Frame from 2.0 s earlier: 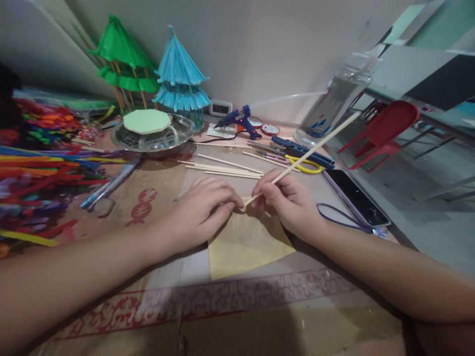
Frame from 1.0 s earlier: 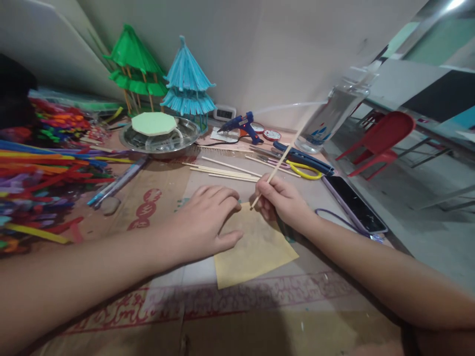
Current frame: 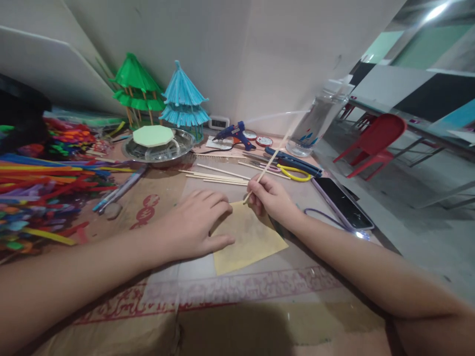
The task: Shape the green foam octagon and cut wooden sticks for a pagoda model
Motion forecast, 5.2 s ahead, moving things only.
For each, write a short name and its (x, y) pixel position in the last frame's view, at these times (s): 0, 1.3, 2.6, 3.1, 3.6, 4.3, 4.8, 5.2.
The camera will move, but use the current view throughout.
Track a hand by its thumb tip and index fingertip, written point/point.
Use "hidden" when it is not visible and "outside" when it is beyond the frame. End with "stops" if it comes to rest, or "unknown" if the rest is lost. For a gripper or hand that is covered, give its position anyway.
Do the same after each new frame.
thin wooden stick: (269, 163) (242, 188) (250, 196) (244, 188) (245, 175) (261, 154) (260, 165) (260, 168)
right hand: (247, 182)/(249, 192) (231, 214)/(232, 224) (231, 217)/(232, 228) (231, 215)/(232, 226) (251, 179)/(251, 191) (258, 169)/(261, 185) (276, 175)/(271, 176) (295, 160)/(288, 157)

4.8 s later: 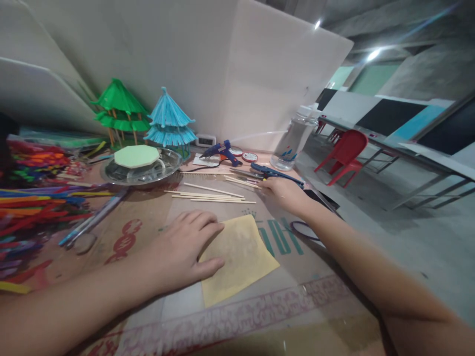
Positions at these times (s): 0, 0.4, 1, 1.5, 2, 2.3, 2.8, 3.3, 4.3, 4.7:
thin wooden stick: (219, 201) (219, 201) (219, 201) (228, 206) (257, 185) (252, 189) (250, 195) (250, 196) (253, 198) (258, 190)
left hand: (221, 259)/(223, 232) (221, 259)/(223, 231) (222, 259)/(223, 231) (221, 258)/(223, 231) (222, 260)/(223, 232) (222, 260)/(223, 232) (224, 243)/(220, 236) (222, 239)/(220, 244) (217, 240)/(218, 246) (220, 313)/(221, 320)
right hand: (263, 190)/(258, 191) (279, 175)/(273, 172) (248, 201)/(246, 202) (251, 203)/(253, 207) (245, 202)/(246, 210) (242, 208)/(241, 217) (230, 221)/(232, 223) (223, 227)/(228, 229) (222, 232)/(229, 234) (233, 213)/(235, 217)

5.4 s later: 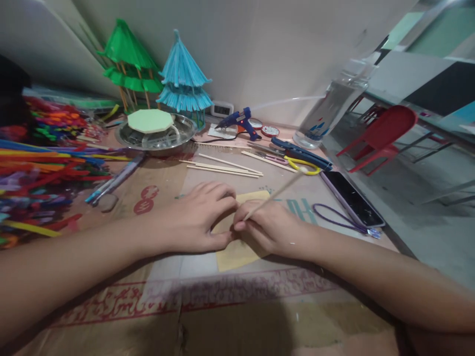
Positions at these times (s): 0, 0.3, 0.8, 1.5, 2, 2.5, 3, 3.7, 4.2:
thin wooden stick: (270, 199) (264, 190) (259, 181) (268, 194) (255, 190) (254, 186) (251, 194) (277, 168) (266, 175)
left hand: (231, 233)/(234, 217) (231, 234)/(236, 215) (232, 235)/(235, 215) (233, 237)/(236, 216) (233, 235)/(236, 215) (232, 236)/(235, 216) (233, 236)/(237, 215) (235, 225)/(240, 211) (239, 209)/(239, 212)
right hand: (238, 221)/(237, 229) (239, 215)/(239, 224) (240, 212)/(239, 222) (239, 217)/(239, 227) (237, 218)/(237, 228) (235, 218)/(236, 229) (236, 220)/(237, 230) (253, 185)/(253, 198) (253, 185)/(252, 191)

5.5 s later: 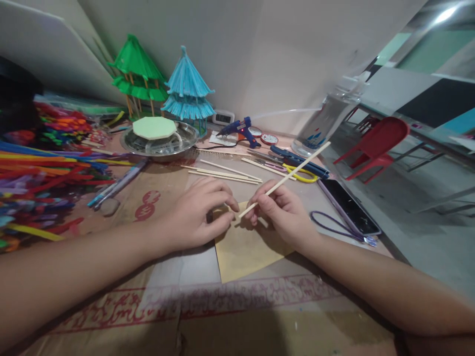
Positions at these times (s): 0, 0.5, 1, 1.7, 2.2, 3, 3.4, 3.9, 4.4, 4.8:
thin wooden stick: (284, 180) (267, 185) (270, 186) (267, 186) (262, 182) (261, 179) (261, 187) (257, 178) (259, 192) (256, 179)
left hand: (232, 213)/(234, 215) (238, 214)/(237, 216) (235, 236)/(237, 211) stops
right hand: (256, 194)/(257, 201) (258, 188)/(254, 199) (248, 205)/(247, 213) (249, 203)/(246, 210) (246, 203)/(245, 211) stops

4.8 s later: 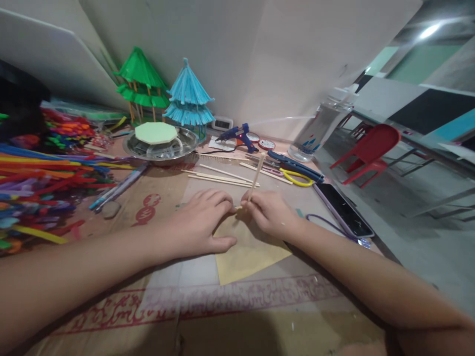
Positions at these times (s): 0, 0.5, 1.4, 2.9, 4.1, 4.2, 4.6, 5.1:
thin wooden stick: (254, 184) (276, 173) (275, 182) (257, 209) (291, 175) (288, 175) (277, 196) (262, 184)
yellow sandpaper sheet: (248, 243) (248, 243) (248, 243) (248, 243) (244, 237) (243, 237) (238, 242) (238, 242)
left hand: (232, 240)/(232, 218) (233, 237)/(236, 215) (236, 220)/(232, 218) (234, 245)/(229, 226) (231, 237)/(233, 225) (227, 235)/(242, 223) (235, 243)/(240, 225) (233, 243)/(235, 228)
right hand: (241, 208)/(242, 218) (255, 185)/(254, 196) (261, 184)/(257, 197) (235, 226)/(233, 237) (259, 193)/(258, 201) (257, 195)/(257, 203) (248, 212)/(247, 220) (248, 208)/(245, 216)

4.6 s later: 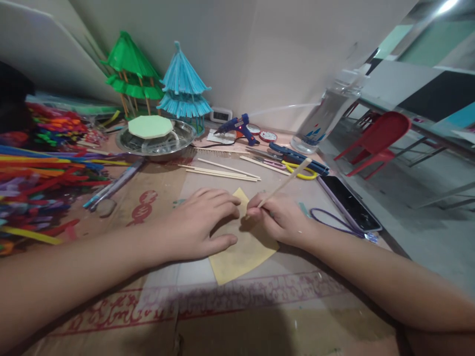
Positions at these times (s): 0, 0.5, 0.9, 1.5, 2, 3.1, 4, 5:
thin wooden stick: (279, 189) (263, 177) (264, 182) (270, 191) (254, 191) (255, 194) (258, 183) (280, 172)
left hand: (235, 238)/(240, 221) (233, 239)/(235, 223) (233, 239)/(234, 223) (235, 242)/(236, 226) (234, 241)/(237, 225) (235, 241)/(235, 225) (238, 210)/(234, 212) (234, 202)/(232, 204)
right hand: (248, 207)/(247, 215) (248, 202)/(245, 211) (246, 206)/(243, 214) (246, 210)/(243, 219) (242, 216)/(239, 225) (242, 216)/(241, 225) (253, 182)/(251, 188) (281, 160)/(273, 184)

